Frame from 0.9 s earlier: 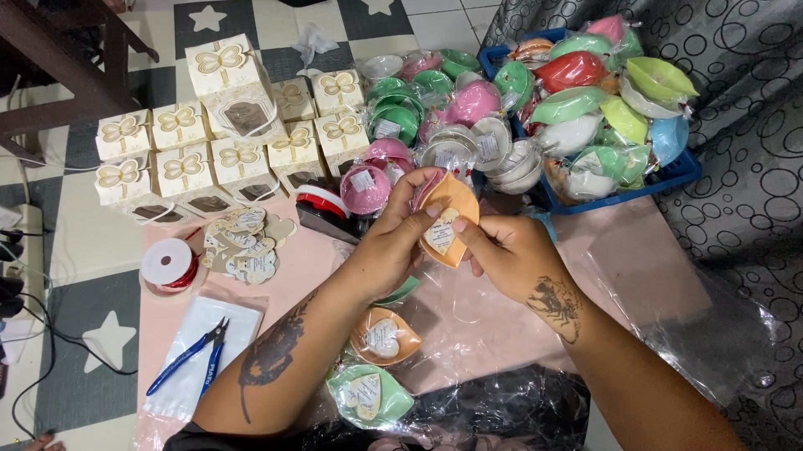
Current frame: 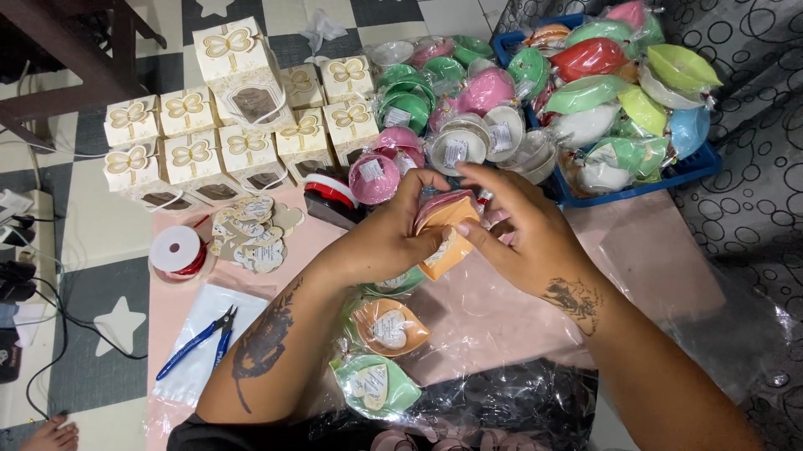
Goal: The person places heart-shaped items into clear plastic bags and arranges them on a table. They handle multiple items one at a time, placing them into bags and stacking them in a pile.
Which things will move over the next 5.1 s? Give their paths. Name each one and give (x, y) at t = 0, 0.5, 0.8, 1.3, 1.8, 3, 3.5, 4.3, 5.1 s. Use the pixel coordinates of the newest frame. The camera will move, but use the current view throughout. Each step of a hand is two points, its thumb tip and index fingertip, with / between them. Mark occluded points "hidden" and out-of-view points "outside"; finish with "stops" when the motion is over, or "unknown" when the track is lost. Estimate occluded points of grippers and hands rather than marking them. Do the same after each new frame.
wrapped orange leaf-shaped dish with heart tag: (444, 234) (453, 220) (456, 236) (462, 231) (475, 233) (503, 239) (654, 294) (507, 301) (442, 271)
wrapped pink leaf-shaped dish with heart tag: (439, 203) (430, 201) (432, 217) (430, 245) (438, 241) (456, 229) (467, 225) (462, 223) (458, 232)
left hand: (436, 241)/(447, 192) (439, 220)/(453, 183) (447, 230)/(464, 204) (446, 209)/(460, 201) (440, 203)/(464, 199) (462, 231)/(478, 207) (451, 222)/(463, 199) (438, 223)/(458, 197) (438, 221)/(456, 200)
right hand: (468, 224)/(464, 167) (482, 213)/(489, 187) (455, 270)/(454, 192) (454, 256)/(470, 198) (464, 260)/(485, 197) (484, 272)/(494, 204) (632, 324)/(635, 262) (504, 337)/(499, 277) (458, 304)/(457, 277)

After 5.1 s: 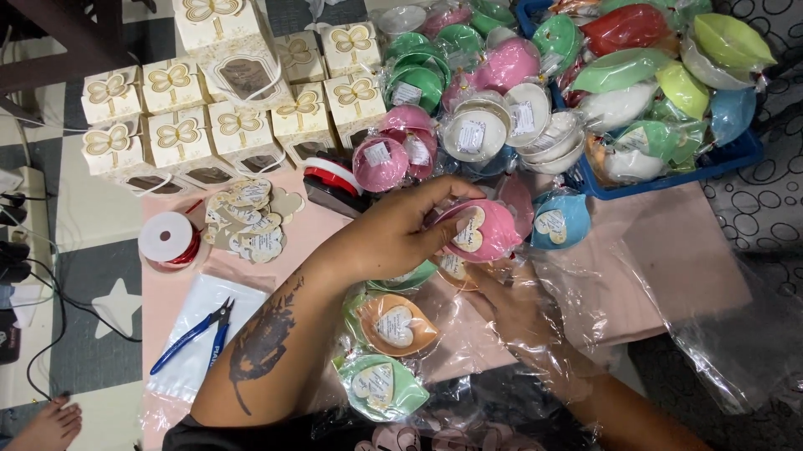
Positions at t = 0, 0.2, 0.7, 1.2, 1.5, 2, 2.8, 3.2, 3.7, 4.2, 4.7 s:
wrapped orange leaf-shaped dish with heart tag: (459, 268) (457, 267) (476, 274) (476, 274) (476, 274) (476, 264) hidden hidden hidden hidden hidden
wrapped pink leaf-shaped dish with heart tag: (481, 229) (483, 233) (496, 239) (514, 260) (555, 265) (625, 330) (475, 269) (462, 260) (458, 264) (461, 264) (455, 257)
large clear plastic bag: (477, 328) (479, 329) (488, 348) (488, 348) (488, 348) (485, 339) (467, 336) stops
left hand: (459, 217)/(480, 193) (462, 219)/(484, 197) (470, 233)/(498, 210) (493, 248)/(519, 223) (493, 262)/(519, 224) (454, 253)/(475, 227) (451, 252)/(472, 241) (453, 254)/(469, 236) (457, 257)/(470, 255) (460, 249)/(467, 249) (440, 237)/(458, 241)
right hand: (471, 298)/(471, 270) (471, 299)/(458, 274) (640, 301)/(622, 290) (513, 288)/(531, 231) (553, 302)/(575, 240) (629, 369)/(634, 304) (473, 298)/(490, 256) (487, 278)/(468, 265) (475, 288)/(463, 271) (476, 287)/(466, 249) (462, 285)/(456, 265)

